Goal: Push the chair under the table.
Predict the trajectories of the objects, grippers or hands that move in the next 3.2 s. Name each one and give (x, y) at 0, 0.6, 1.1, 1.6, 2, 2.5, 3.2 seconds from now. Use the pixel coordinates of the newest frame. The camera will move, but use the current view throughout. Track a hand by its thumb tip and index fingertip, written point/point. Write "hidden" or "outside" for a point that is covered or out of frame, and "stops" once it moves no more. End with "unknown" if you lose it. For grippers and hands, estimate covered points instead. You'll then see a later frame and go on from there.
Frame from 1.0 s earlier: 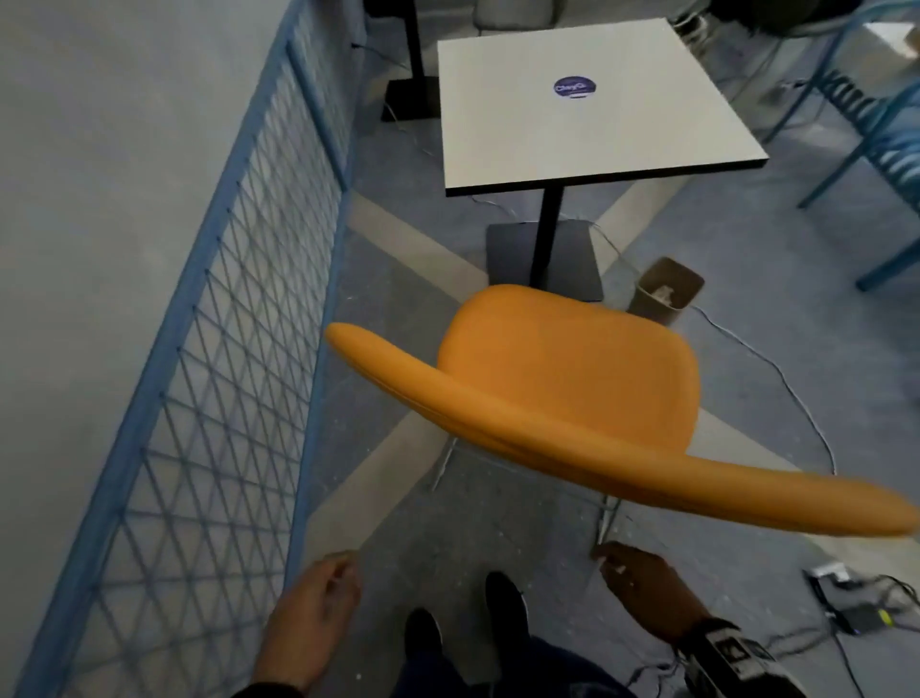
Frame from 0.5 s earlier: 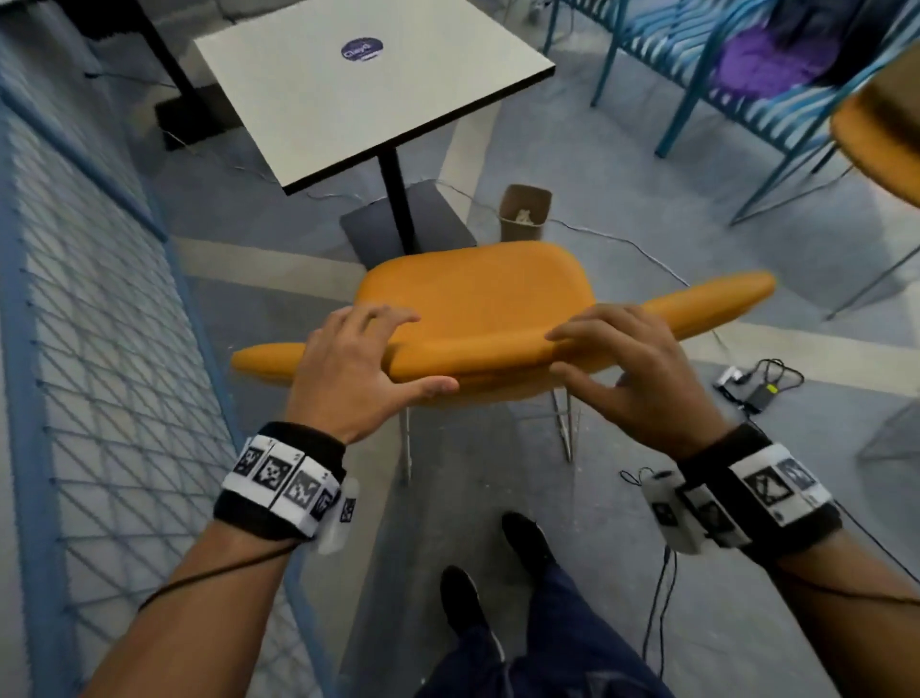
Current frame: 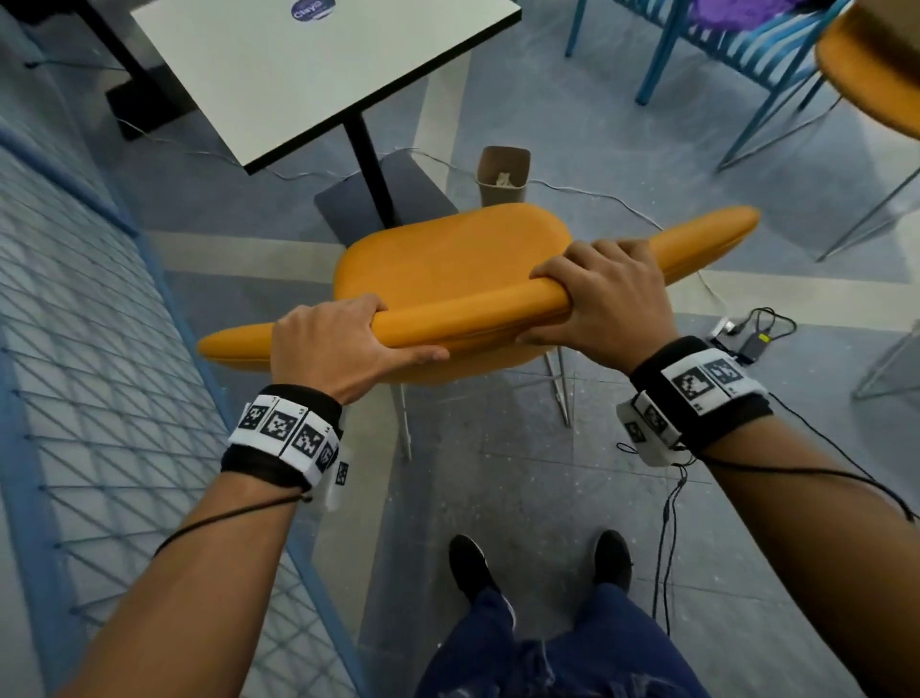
orange padded chair: (460, 302) (506, 292) (500, 240) (459, 172) (429, 124) (410, 82) (411, 87)
left hand: (446, 353)/(385, 326) (530, 329)/(450, 327) (530, 243)/(452, 259) (480, 143)/(414, 164) (442, 71)/(387, 97) (400, 10)/(354, 39) (399, 29)/(357, 20)
right hand: (518, 337)/(542, 281) (594, 309)/(608, 256) (588, 218)/(593, 180) (527, 122)/(537, 100) (481, 56)/(494, 41) outside outside

